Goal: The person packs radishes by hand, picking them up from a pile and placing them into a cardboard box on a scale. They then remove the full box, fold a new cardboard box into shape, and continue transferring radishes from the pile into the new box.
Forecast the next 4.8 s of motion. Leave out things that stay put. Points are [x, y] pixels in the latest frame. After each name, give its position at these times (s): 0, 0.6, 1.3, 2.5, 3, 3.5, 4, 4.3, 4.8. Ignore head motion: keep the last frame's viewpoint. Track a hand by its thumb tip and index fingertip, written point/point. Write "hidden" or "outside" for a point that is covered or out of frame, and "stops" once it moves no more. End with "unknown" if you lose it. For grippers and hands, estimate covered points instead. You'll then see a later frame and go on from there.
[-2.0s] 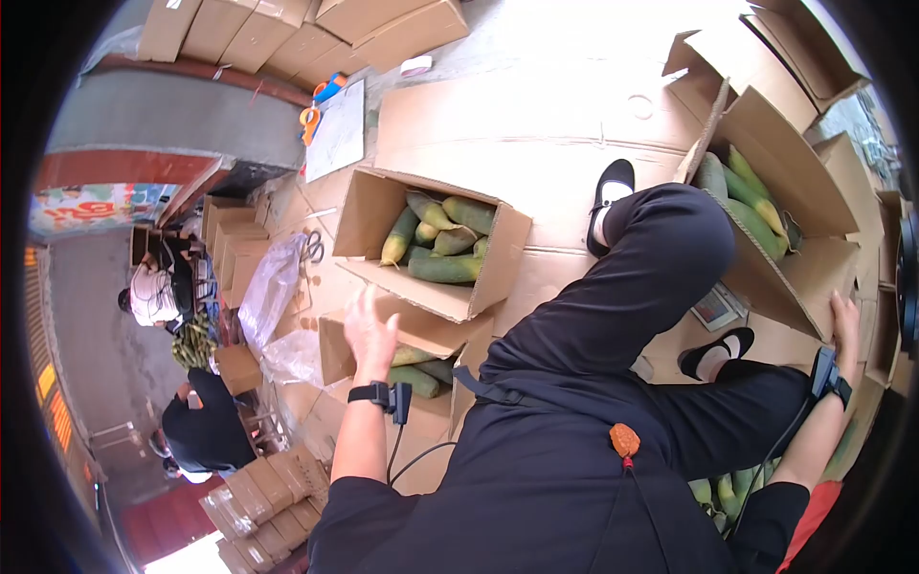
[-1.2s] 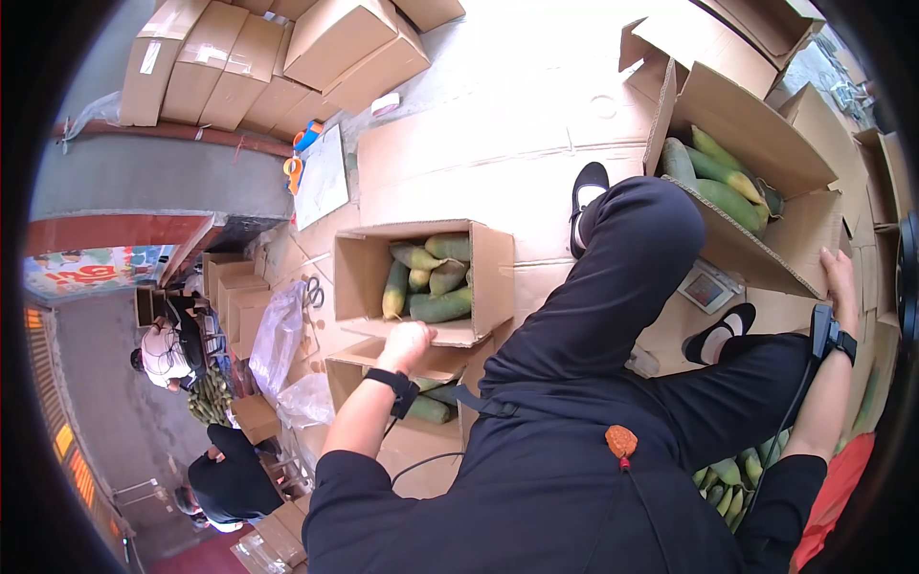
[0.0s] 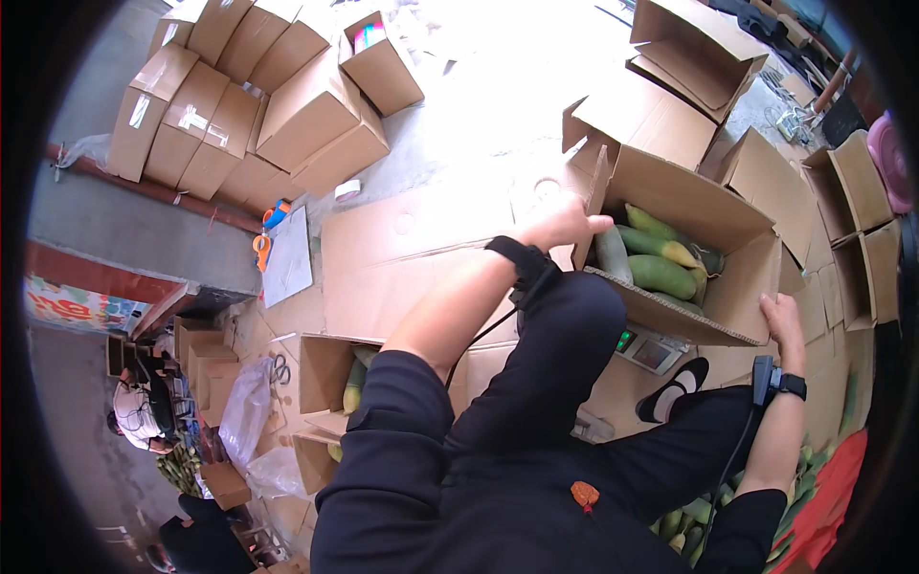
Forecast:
open cardboard box of radishes: [678, 251] [628, 213] [386, 237] [400, 295] [559, 214] [559, 214] [559, 214] hidden hidden
plain cardboard box with open flaps: [639, 123] [639, 123] [639, 123] [639, 123] [639, 123] [655, 133] [660, 116] [655, 91] [720, 273]
left hand: [603, 223]/[572, 212] [537, 204]/[531, 205] [315, 260]/[306, 265] [326, 303]/[319, 300] [596, 158]/[590, 157] [641, 144]/[637, 155] [635, 121]/[641, 125] [625, 128]/[627, 121] [693, 252]/[687, 243]
right hand: [764, 295]/[765, 307] [758, 247]/[759, 264] [473, 234]/[485, 239] [682, 297]/[681, 314] [688, 354]/[693, 345] [708, 363]/[719, 357] [708, 363]/[719, 355] [702, 372]/[713, 363] [698, 367]/[699, 364]

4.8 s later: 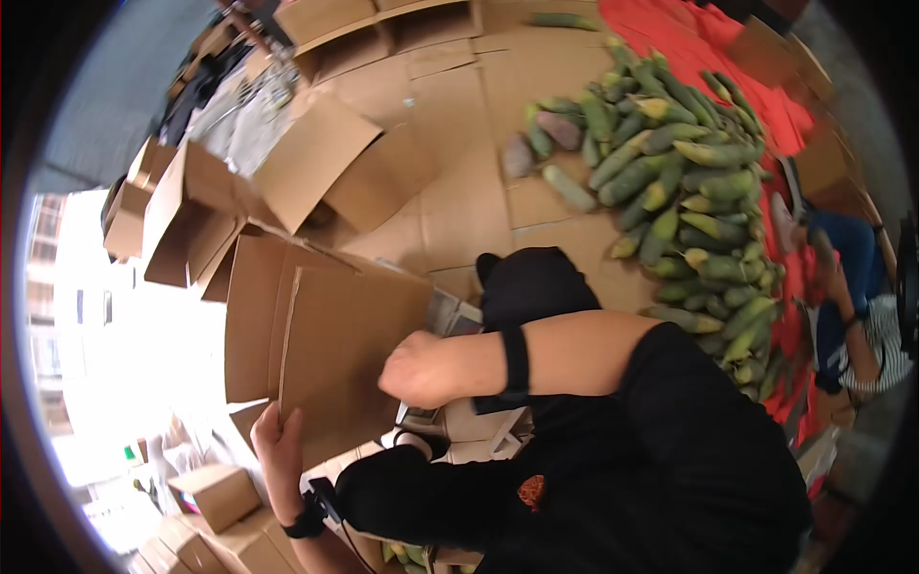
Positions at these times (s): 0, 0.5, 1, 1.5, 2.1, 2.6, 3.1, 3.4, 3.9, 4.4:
plain cardboard box with open flaps: [330, 344] [350, 330] [351, 345] [350, 343] [356, 340] [350, 337] [346, 332] [340, 334] [343, 338] [349, 339]
left hand: [297, 413]/[290, 420] [369, 402]/[366, 393] [350, 424]/[338, 405] [342, 409]/[335, 395] [346, 409]/[345, 398] [351, 409]/[353, 401] [357, 411]/[356, 401] [365, 412]/[357, 400] stops
right hand: [416, 394]/[416, 386] [420, 390]/[417, 385] [439, 284]/[424, 266] [648, 284]/[650, 283] [671, 327]/[669, 310] [654, 334]/[651, 325] [649, 340]/[645, 336] [657, 338]/[649, 329] [663, 346]/[653, 333] [647, 344]/[641, 340]

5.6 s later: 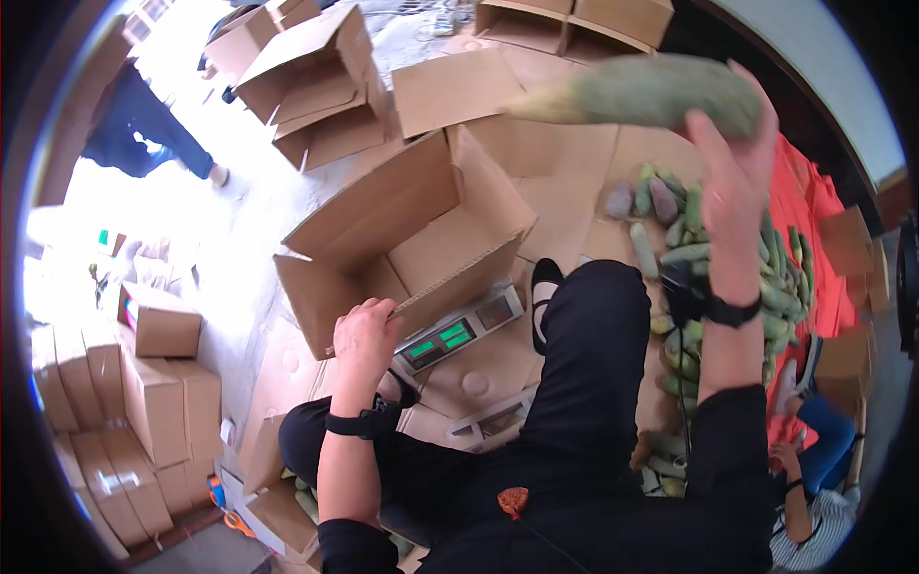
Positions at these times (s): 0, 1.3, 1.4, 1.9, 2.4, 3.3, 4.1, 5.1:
plain cardboard box with open flaps: [405, 241] [436, 253] [438, 254] [445, 247] [439, 238] [418, 236] [420, 241] [439, 249]
long green radish with tapered tip: [646, 95] [437, 243] stops
plump green radish: [690, 332] [690, 332] [690, 332] [690, 332] [690, 332] [591, 178] hidden hidden
left hand: [397, 322]/[391, 314] [405, 321]/[397, 311] [404, 320]/[397, 310] [404, 317]/[402, 306] stops
right hand: [688, 120]/[723, 76] [627, 193]/[624, 187] [658, 231]/[658, 230] [678, 338]/[689, 350] [675, 324]/[675, 336] [622, 220]/[613, 194] [467, 245]/[462, 234] [638, 328]/[639, 326]

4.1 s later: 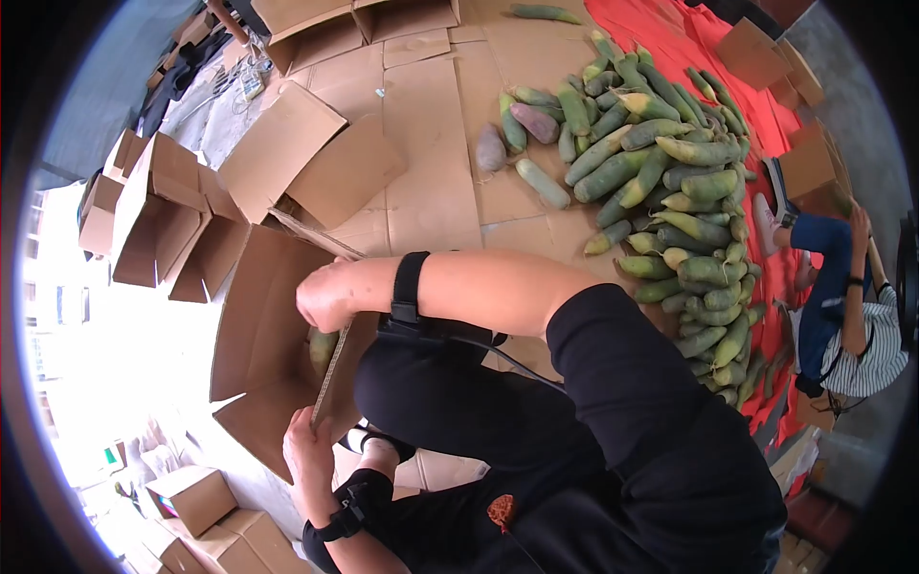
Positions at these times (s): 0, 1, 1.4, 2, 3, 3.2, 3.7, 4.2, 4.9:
plain cardboard box with open flaps: [294, 344] [319, 335] [299, 333] [285, 348] [280, 346] [286, 356] [303, 341] [300, 327] [294, 324]
small green radish with yellow tip: [607, 238] [607, 238] [610, 237] [519, 193] hidden hidden hidden [348, 373] [348, 373]
pale green radish: [543, 182] [543, 182] [543, 182] [543, 182] [543, 182] [543, 182] [543, 182] [543, 182] [523, 187]
right hand: [331, 325]/[324, 314] [577, 264]/[578, 261] [588, 244]/[591, 252] [520, 172]/[525, 183] [276, 408]/[274, 396] [254, 353]/[253, 341] [533, 226]/[535, 227] [555, 205]/[566, 185] [520, 210]/[540, 200]

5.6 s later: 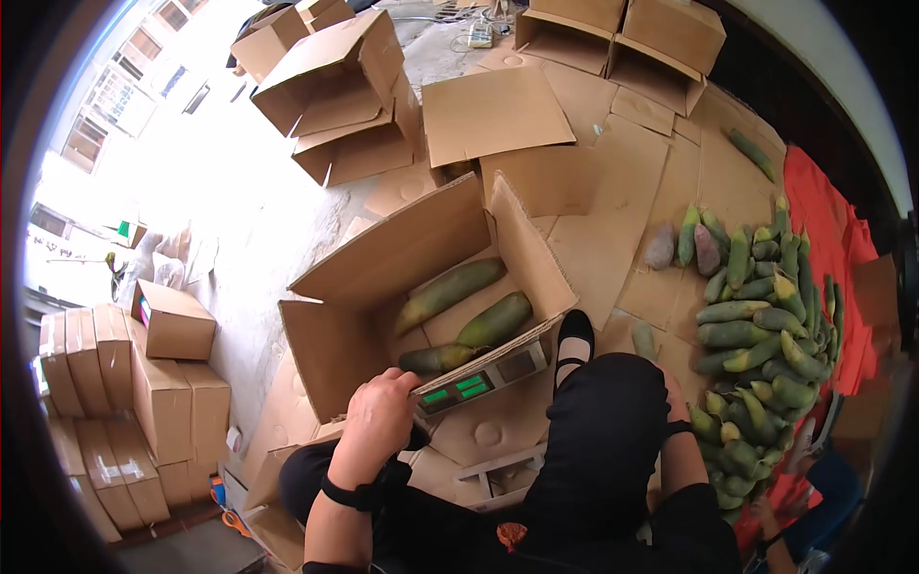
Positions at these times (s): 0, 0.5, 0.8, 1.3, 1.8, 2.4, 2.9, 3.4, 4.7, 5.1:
plain cardboard box with open flaps: [428, 298] [413, 312] [407, 322] [406, 319] [417, 315] [451, 317] [462, 324] [456, 321] [412, 321] [408, 332]
pale green radish: [646, 346] [631, 224] [447, 289] [426, 338] stops
thick green radish with pale tip: hidden hidden hidden hidden hidden [740, 485] [740, 485] [749, 468] [723, 352] [480, 301]
right hand: [653, 362]/[647, 362] [683, 264]/[666, 255] [457, 297]/[476, 295] [438, 304]/[442, 293] [660, 296]/[651, 290] [650, 440]/[646, 443] [725, 438]/[733, 424] [731, 456]/[734, 451] [767, 419]/[764, 381] [557, 299]/[530, 265]

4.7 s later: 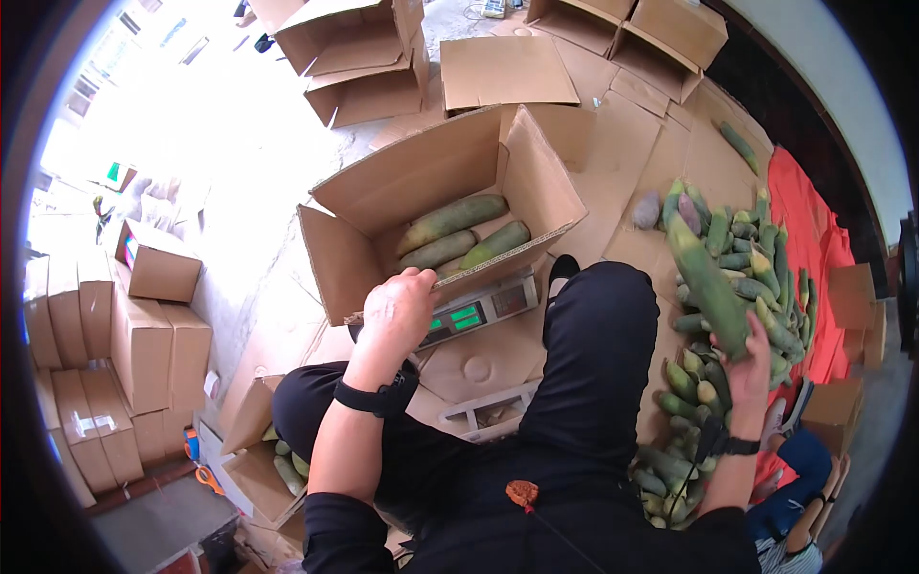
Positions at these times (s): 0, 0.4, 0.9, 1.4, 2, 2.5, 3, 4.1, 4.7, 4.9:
plain cardboard box with open flaps: [438, 218] [434, 228] [435, 226] [469, 229] [475, 232] [472, 230] [469, 217] [437, 224] [431, 221] [447, 220]
thick green radish with pale tip: [708, 284] [516, 187] [441, 245] stops
tapered yellow-green radish: hidden hidden hidden hidden [713, 453] [714, 445] [708, 449] [690, 220] [465, 216] [465, 216]
right hand: [752, 339]/[746, 313] [591, 172]/[563, 157] [490, 206]/[479, 194] [690, 261]/[682, 251] [643, 404]/[641, 401] [704, 431]/[718, 433] [700, 432]/[713, 431] [757, 259]/[744, 231] [548, 190]/[532, 179] [643, 183]/[623, 171]

